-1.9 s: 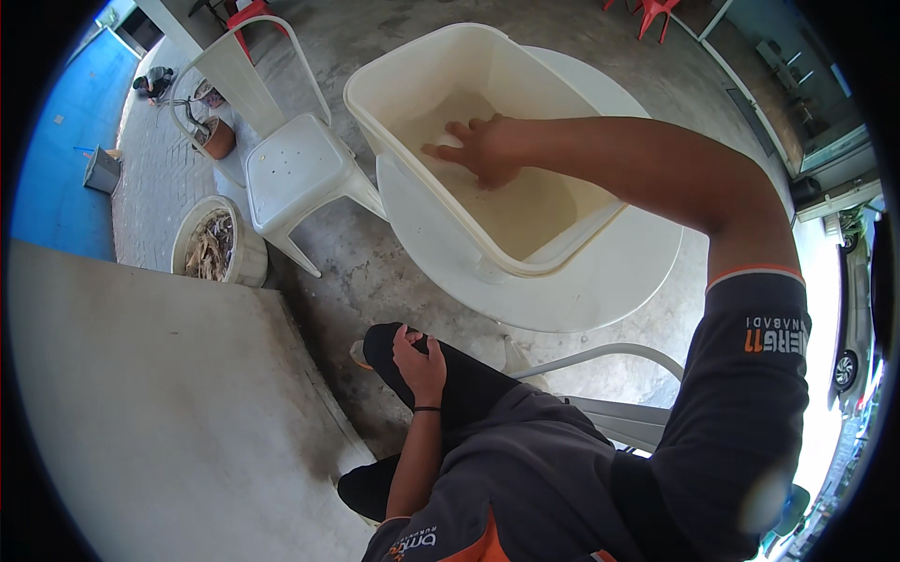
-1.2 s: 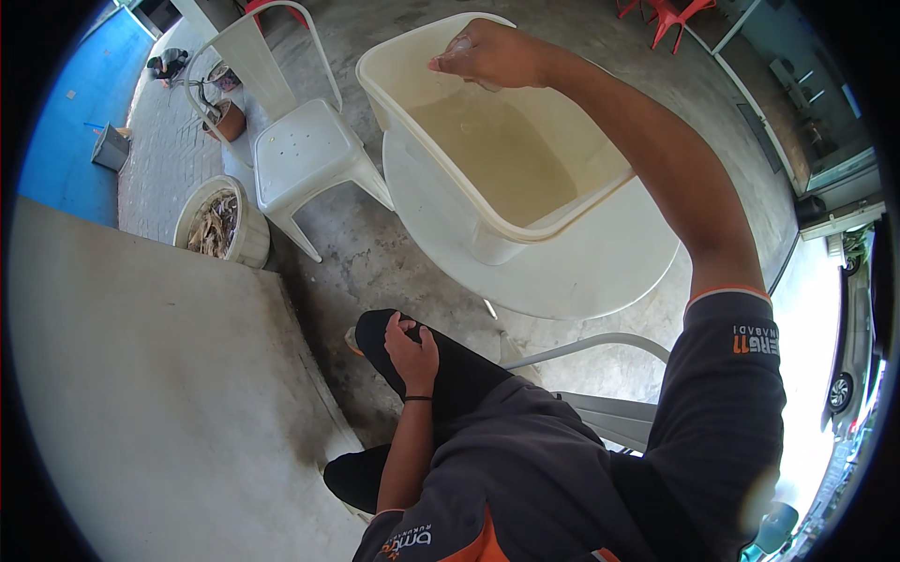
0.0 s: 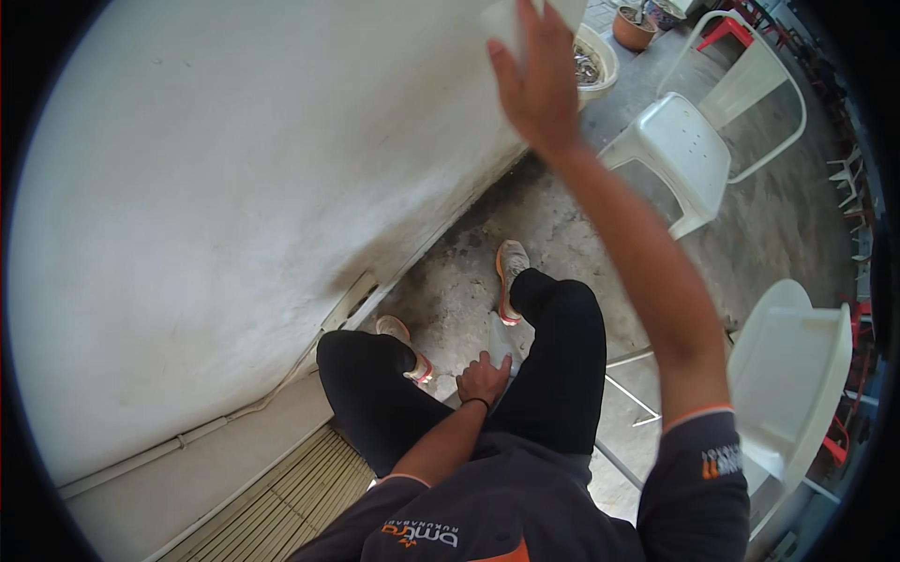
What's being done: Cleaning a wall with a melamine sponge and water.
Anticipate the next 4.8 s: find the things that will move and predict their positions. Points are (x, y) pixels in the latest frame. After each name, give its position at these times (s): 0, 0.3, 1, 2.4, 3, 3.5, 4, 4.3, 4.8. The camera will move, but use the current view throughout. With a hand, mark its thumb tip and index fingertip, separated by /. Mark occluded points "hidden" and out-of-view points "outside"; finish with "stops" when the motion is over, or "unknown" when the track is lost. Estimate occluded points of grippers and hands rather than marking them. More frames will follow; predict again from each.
white melamine sponge: (506, 25) (349, 167) (397, 113) (552, 50) (542, 85) (543, 124) (534, 105) (541, 124) (539, 116)
left hand: (507, 354)/(485, 357) (508, 371)/(485, 370) (508, 374)/(486, 371) unknown
right hand: (485, 49)/outside (340, 183)/(334, 155) (379, 137)/(398, 101) (542, 58)/(560, 48) (539, 93)/(558, 87) (540, 125)/(549, 121) (527, 112)/(543, 104) (536, 125)/(547, 121) (532, 119)/(545, 114)

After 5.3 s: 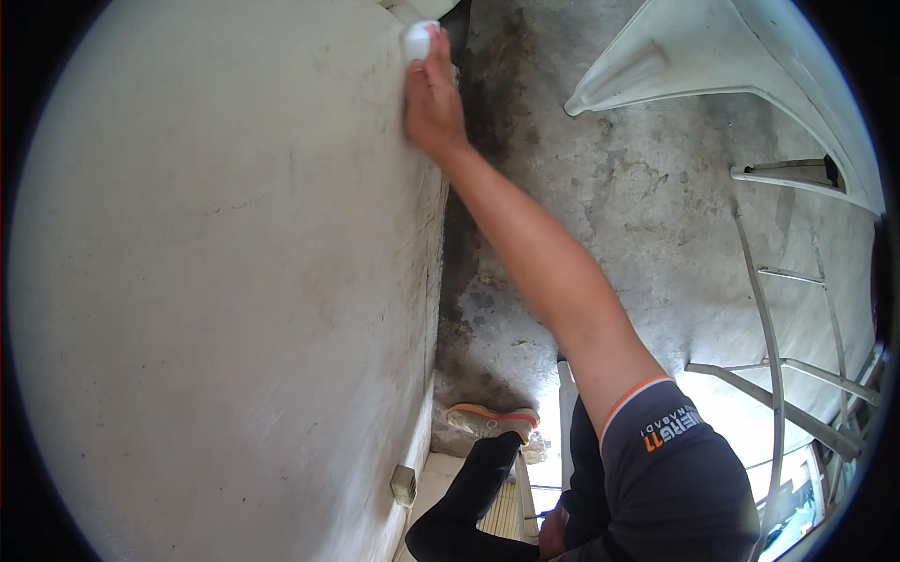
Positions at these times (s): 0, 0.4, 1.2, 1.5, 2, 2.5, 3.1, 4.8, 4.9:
white melamine sponge: (419, 42) (385, 68) (446, 88) (412, 176) (316, 344) (336, 202) (377, 141) (339, 517) (351, 516)
right hand: (414, 63)/(431, 25) (367, 115)/(383, 55) (445, 87)/(456, 70) (410, 191)/(424, 151) (329, 347)/(298, 350) (343, 257)/(331, 198) (369, 176)/(377, 116) (347, 524)/(330, 529) (355, 520)/(339, 517)

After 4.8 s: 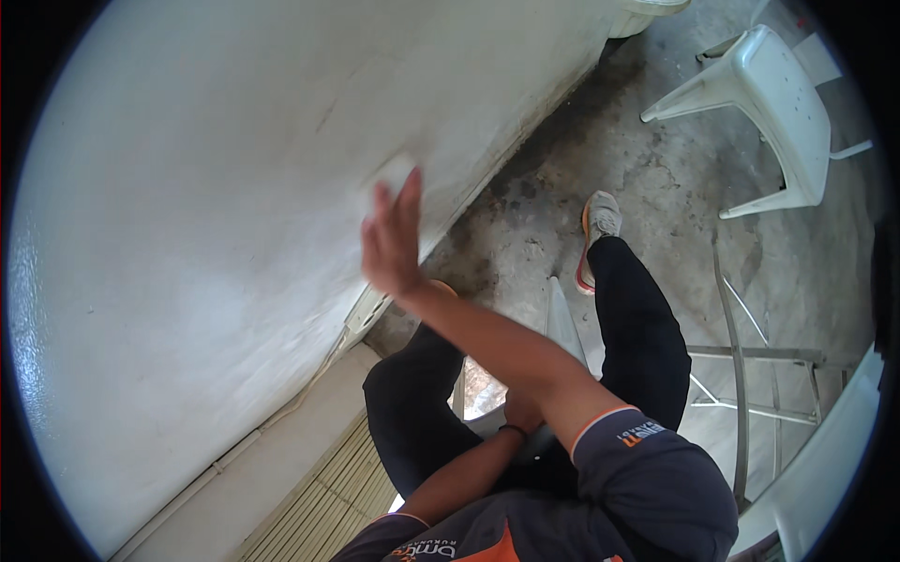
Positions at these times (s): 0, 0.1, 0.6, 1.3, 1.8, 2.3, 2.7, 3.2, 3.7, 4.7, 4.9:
white melamine sponge: (392, 178) (376, 211) (445, 121) (451, 160) (513, 108) (453, 144) (736, 311) hidden hidden hidden (864, 355)
left hand: (562, 394)/(545, 366) (568, 378)/(547, 356) (572, 375)/(550, 359) (564, 372)/(542, 359) (551, 387)/(538, 377) (555, 368)/(534, 352) (563, 340)/(537, 326) (561, 320)/(532, 316) (560, 330)/(541, 322) (532, 318)/(521, 311) (526, 318)/(524, 309)
right hand: (364, 217)/(378, 176) (361, 234)/(377, 192) (430, 135)/(468, 109) (443, 172)/(459, 162) (510, 106)/(528, 102) (478, 143)/(489, 118) (794, 309)/(767, 232) unknown

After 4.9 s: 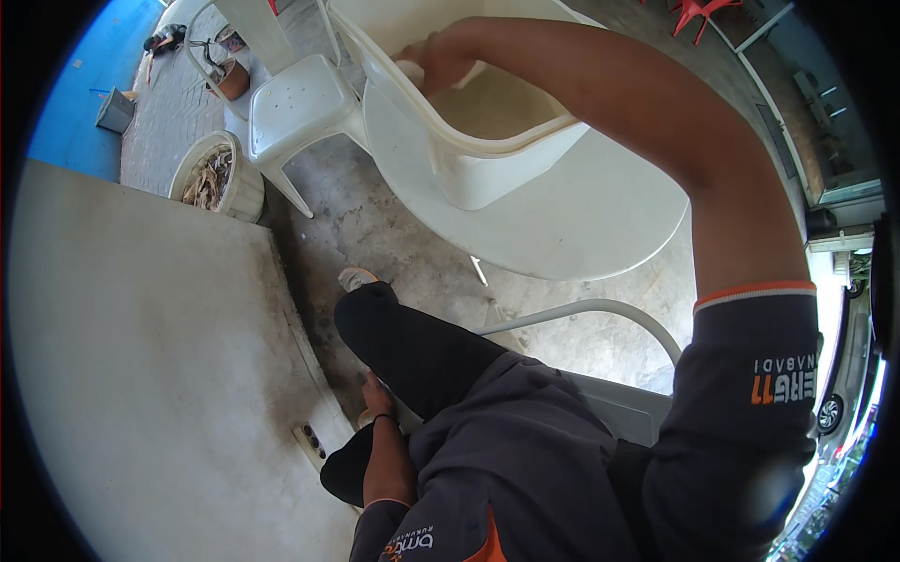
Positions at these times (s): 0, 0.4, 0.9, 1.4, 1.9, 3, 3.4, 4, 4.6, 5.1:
white melamine sponge: (409, 73) (426, 44) (453, 4) outside (211, 381) (166, 224) (271, 452) (208, 346) (226, 281) (280, 420)
left hand: (377, 367)/(376, 365) (375, 370)/(378, 371) (376, 362)/(379, 364) (383, 364)/(388, 376) (392, 371)/(406, 380) (411, 374)/(421, 387) (419, 378)/(426, 392) (416, 384)/(419, 393) (416, 387)/(417, 396) (422, 396)/(420, 401)
right hand: (432, 86)/(422, 61) (415, 73)/(426, 79) outside/(434, 2) outside (229, 391)/(177, 356) (159, 238)/(166, 211) (284, 459)/(266, 465) (218, 361)/(200, 351) (221, 294)/(227, 264) (282, 419)/(277, 429)

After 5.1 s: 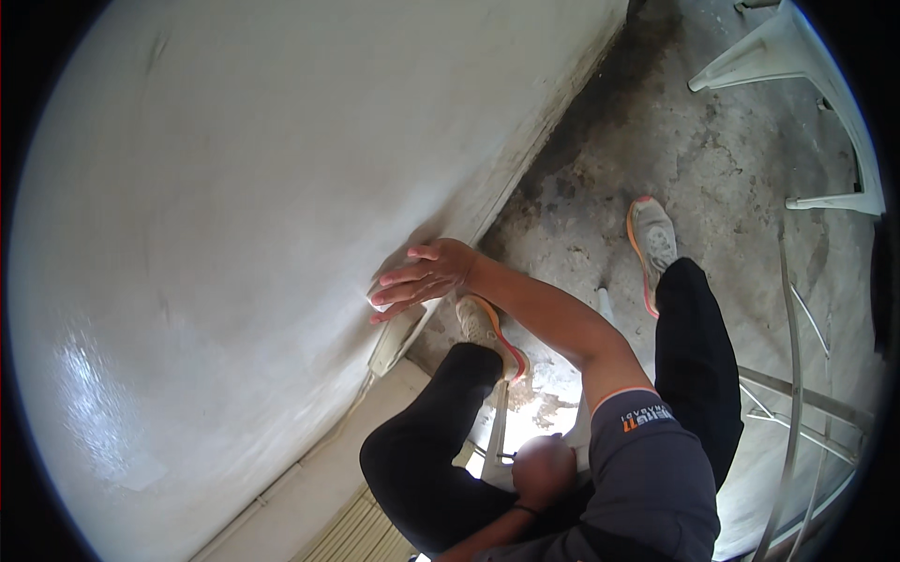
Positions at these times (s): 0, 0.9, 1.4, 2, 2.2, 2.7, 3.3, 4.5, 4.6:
white melamine sponge: (387, 295) (424, 203) (450, 145) outside outside (597, 2) (437, 241) (644, 32) (646, 32)
left hand: (572, 446)/(559, 432) (548, 455)/(539, 436) (540, 452)/(530, 433) (546, 441)/(536, 423) (551, 442)/(542, 425) (563, 464)/(552, 444) (579, 452)/(564, 437) (559, 458)/(548, 440) (558, 457)/(548, 440)
right hand: (388, 286)/(372, 317) outside (448, 160)/(436, 152) outside outside (591, 2)/outside (434, 250)/(417, 244) (663, 26)/(648, 8) (663, 27)/(644, 10)

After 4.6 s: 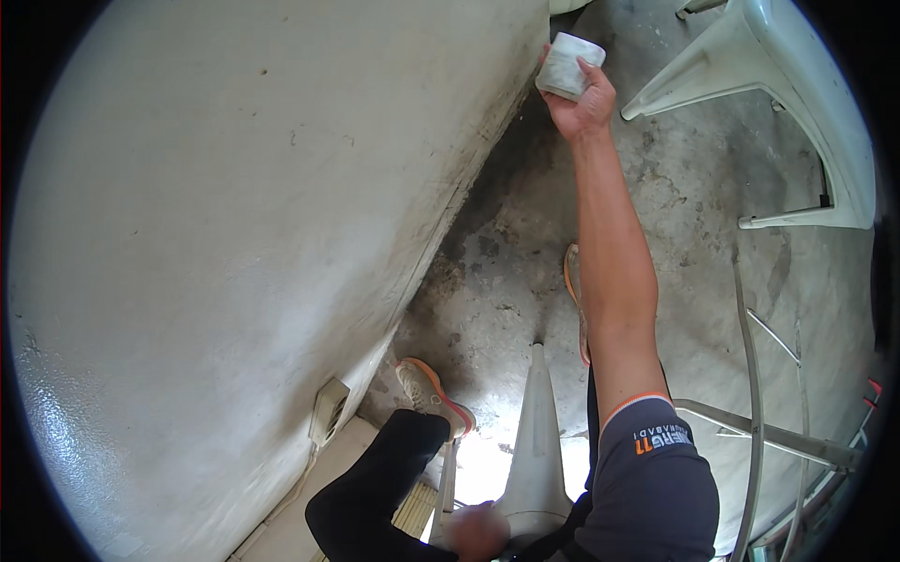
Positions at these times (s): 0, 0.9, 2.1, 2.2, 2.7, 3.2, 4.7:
white melamine sponge: (570, 66) (492, 98) hidden hidden hidden hidden hidden
left hand: (502, 516)/(491, 500) (511, 514)/(498, 497) (517, 458)/(503, 433) (523, 460)/(508, 431) (520, 431)/(504, 407) (495, 418)/(496, 405) (493, 425)/(490, 413)
right hand: (588, 57)/(567, 40) (471, 107)/(503, 81) unknown

